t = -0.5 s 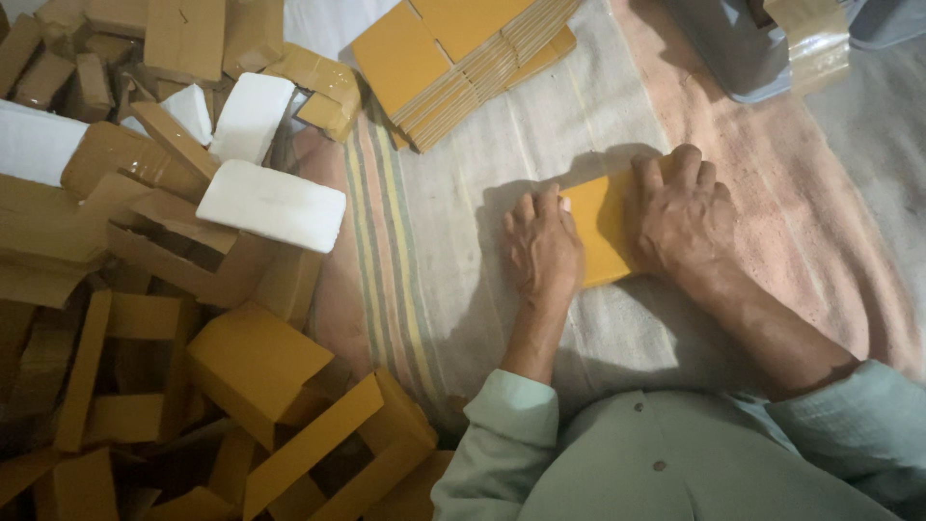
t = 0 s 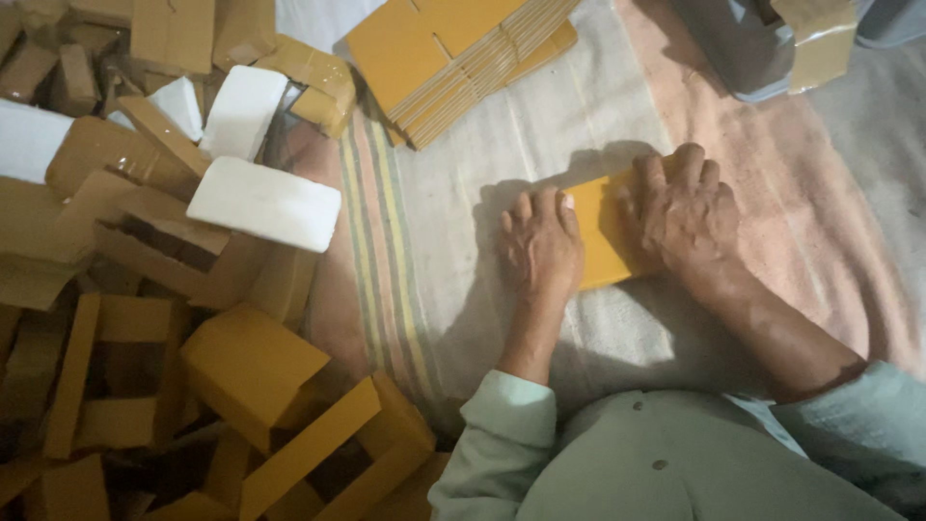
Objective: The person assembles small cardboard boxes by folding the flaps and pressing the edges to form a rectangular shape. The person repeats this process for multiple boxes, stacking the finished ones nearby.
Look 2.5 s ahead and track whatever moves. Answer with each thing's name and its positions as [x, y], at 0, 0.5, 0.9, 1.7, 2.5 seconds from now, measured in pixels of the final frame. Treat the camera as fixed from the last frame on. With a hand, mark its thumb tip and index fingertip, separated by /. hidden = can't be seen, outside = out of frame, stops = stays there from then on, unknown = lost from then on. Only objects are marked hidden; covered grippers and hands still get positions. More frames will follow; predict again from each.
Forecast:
right hand: [621, 192]/[651, 161] [628, 193]/[656, 170] [619, 193]/[639, 171] [608, 188]/[622, 189] [586, 197]/[600, 185]

